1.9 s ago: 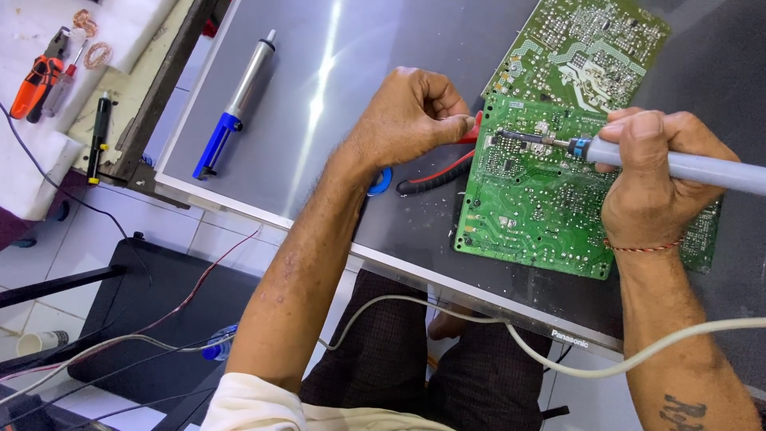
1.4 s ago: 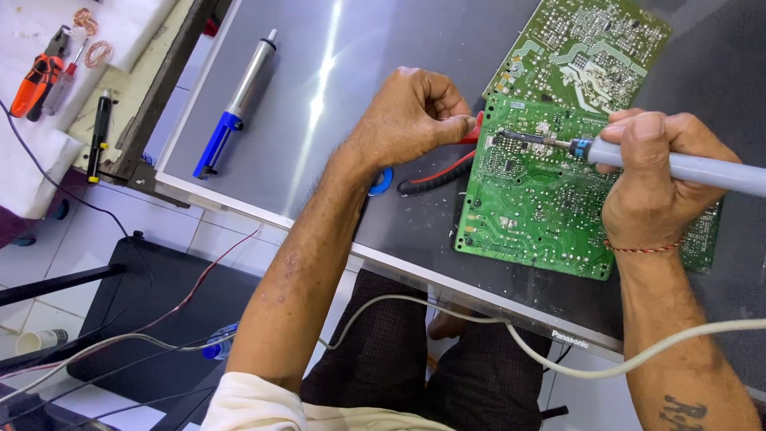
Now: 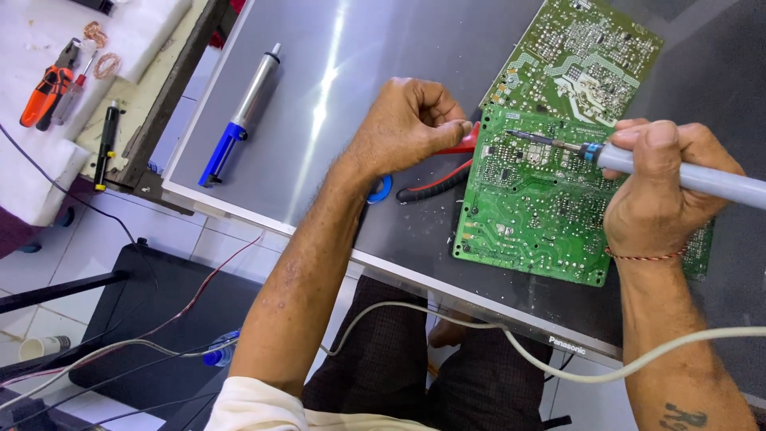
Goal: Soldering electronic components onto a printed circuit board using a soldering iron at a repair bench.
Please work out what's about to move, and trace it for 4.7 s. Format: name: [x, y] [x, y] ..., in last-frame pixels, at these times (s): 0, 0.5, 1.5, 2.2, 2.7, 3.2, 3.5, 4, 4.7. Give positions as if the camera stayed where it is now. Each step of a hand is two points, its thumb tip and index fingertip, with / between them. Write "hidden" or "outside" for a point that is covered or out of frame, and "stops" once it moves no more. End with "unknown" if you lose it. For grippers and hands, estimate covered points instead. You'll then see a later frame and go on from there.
grey-blue soldering iron: [642, 165] [628, 165] [629, 165] [627, 164] [629, 164] [631, 162] [627, 159] stops
right hand: [656, 129]/[629, 149] [638, 129]/[612, 146] [640, 128]/[615, 145] [638, 124]/[614, 147] [637, 129]/[613, 147] [646, 127]/[619, 146] [639, 124]/[612, 138] [634, 122]/[609, 136] [631, 123]/[605, 136]

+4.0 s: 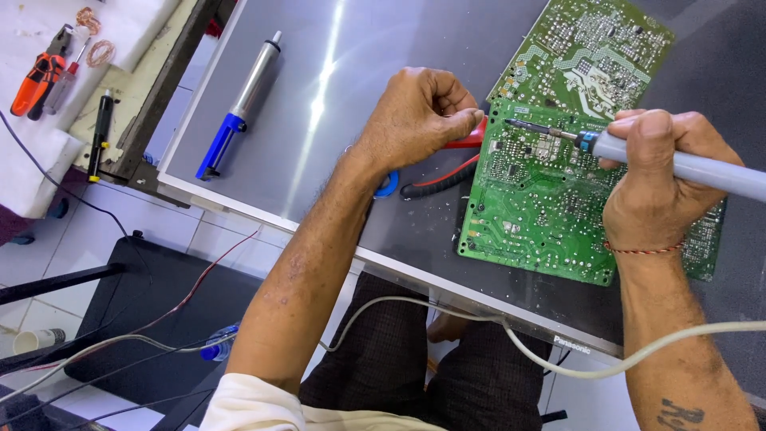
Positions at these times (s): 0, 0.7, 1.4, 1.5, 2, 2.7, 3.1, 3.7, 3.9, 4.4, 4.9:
grey-blue soldering iron: [639, 154] [636, 153] [636, 153] [636, 153] [654, 153] [660, 157] [650, 157] stops
thin solder wire: [480, 114] [480, 115] [480, 113] [480, 115] [478, 112] [487, 120] stops
left hand: [473, 113]/[461, 127] [474, 115]/[461, 129] [473, 113]/[460, 128] [474, 114]/[461, 128] [476, 112]/[464, 124] [486, 122]/[477, 132] stops
right hand: [650, 117]/[621, 131] [647, 118]/[616, 131] [647, 119]/[617, 131] [649, 118]/[618, 130] [690, 119]/[650, 136] [680, 119]/[644, 139] [665, 123]/[633, 142] [669, 122]/[636, 139] [665, 123]/[633, 140] stops

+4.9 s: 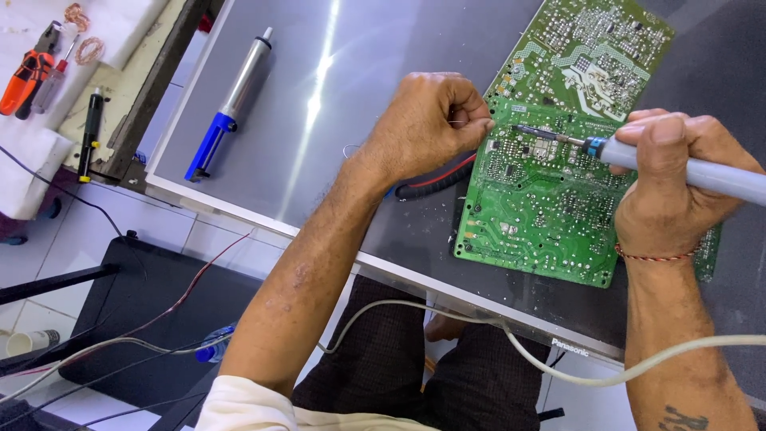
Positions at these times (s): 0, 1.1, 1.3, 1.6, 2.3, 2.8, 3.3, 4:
right hand: [663, 122]/[631, 138] [667, 122]/[632, 138] [666, 121]/[634, 137] [665, 118]/[630, 138] [668, 121]/[635, 138] [689, 130]/[653, 150] [690, 133]/[653, 154] [666, 131]/[632, 146]

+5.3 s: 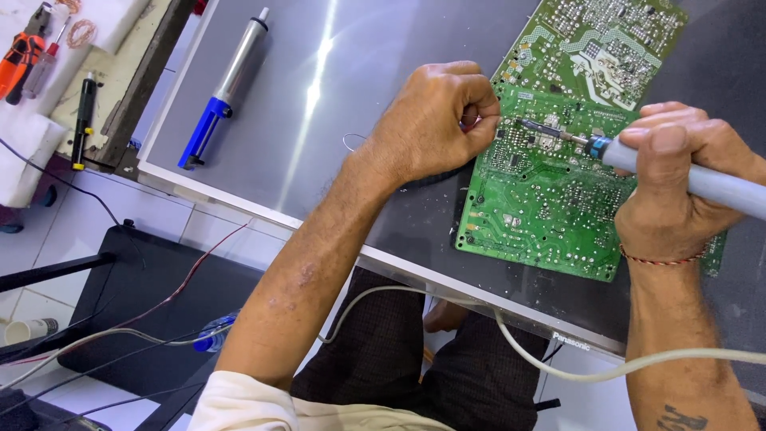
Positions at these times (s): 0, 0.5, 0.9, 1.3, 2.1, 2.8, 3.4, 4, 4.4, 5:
grey-blue soldering iron: [649, 164] [649, 164] [649, 164] [649, 164] [650, 162] [652, 161] [650, 158] [650, 157] [667, 149] [709, 128]
thin solder wire: [494, 119] [496, 120] [495, 120] [496, 120] [495, 114] [495, 115] [498, 114] [495, 105] [490, 88] [501, 64]
left hand: [479, 115]/[482, 129] [478, 117]/[485, 130] [479, 117]/[485, 130] [479, 118]/[483, 131] [481, 110]/[485, 121] [481, 108]/[487, 121] [483, 111]/[488, 125] [481, 103]/[483, 113] [484, 89]/[481, 99] [495, 66]/[485, 80]
right hand: [665, 132]/[635, 145] [668, 130]/[637, 143] [667, 131]/[639, 144] [668, 130]/[639, 142] [670, 130]/[638, 142] [681, 124]/[646, 140] [673, 124]/[637, 139] [676, 122]/[637, 137] [737, 117]/[673, 140] outside/[721, 118]

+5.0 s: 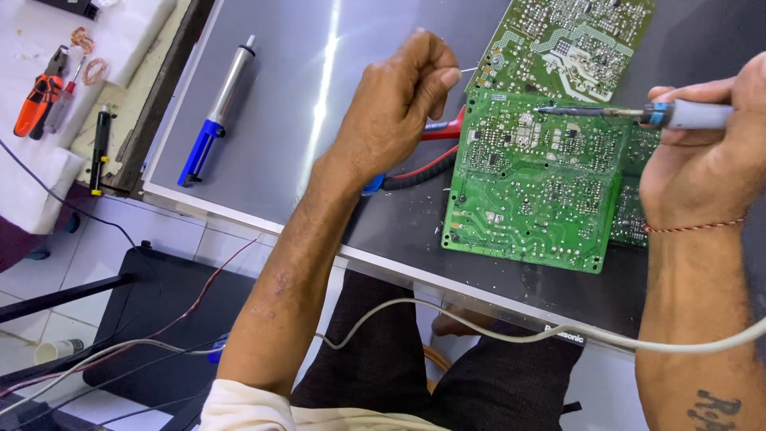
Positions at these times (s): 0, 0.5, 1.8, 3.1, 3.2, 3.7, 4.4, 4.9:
grey-blue soldering iron: [676, 115] [652, 133] [628, 142] [629, 142] [628, 143] [636, 143] stops
thin solder wire: [461, 71] [485, 93] [482, 114] [481, 115] [481, 116] [486, 116] stops
left hand: [456, 72]/[449, 86] [478, 96]/[485, 94] [470, 114]/[473, 122] [474, 114]/[474, 122] [474, 114]/[475, 122] [475, 117]/[481, 125] stops
right hand: [755, 71]/[688, 105] [714, 93]/[654, 124] [666, 105]/[633, 129] [666, 104]/[630, 128] [669, 103]/[631, 127] [679, 108]/[638, 130] [667, 105]/[630, 128] [666, 106]/[634, 130]

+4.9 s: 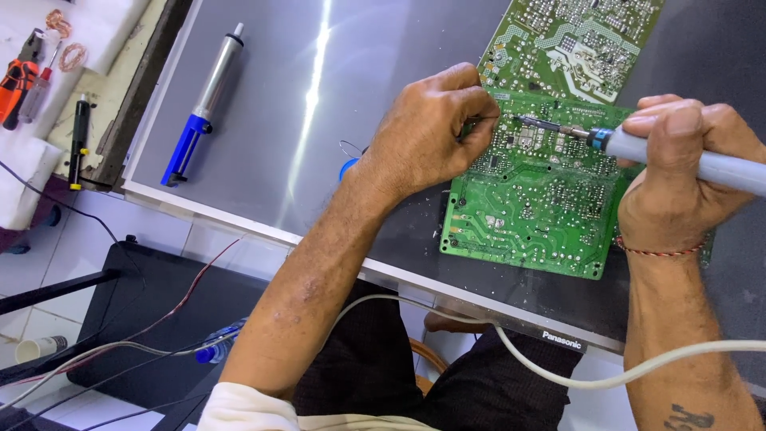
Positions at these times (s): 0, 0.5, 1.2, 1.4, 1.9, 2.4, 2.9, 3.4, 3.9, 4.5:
grey-blue soldering iron: [647, 151] [648, 150] [644, 152] [652, 143] [663, 141] [659, 141] stops
thin solder wire: [494, 117] [487, 114] [485, 118] [489, 98] [509, 86] [512, 93] [512, 93] [501, 81] [510, 92] [511, 96]
left hand: [483, 119]/[487, 124] [468, 117]/[475, 122] [471, 120]/[478, 127] [483, 100]/[480, 104] [505, 78]/[504, 86] [508, 83]/[509, 89] [505, 84]/[508, 89] [503, 73]/[498, 78] [508, 88]/[505, 91] [510, 93]/[512, 90]
right hand: [682, 113]/[644, 135] [680, 113]/[642, 135] [693, 117]/[648, 140] [703, 110]/[653, 130] [714, 103]/[662, 129] [704, 104]/[656, 122] stops

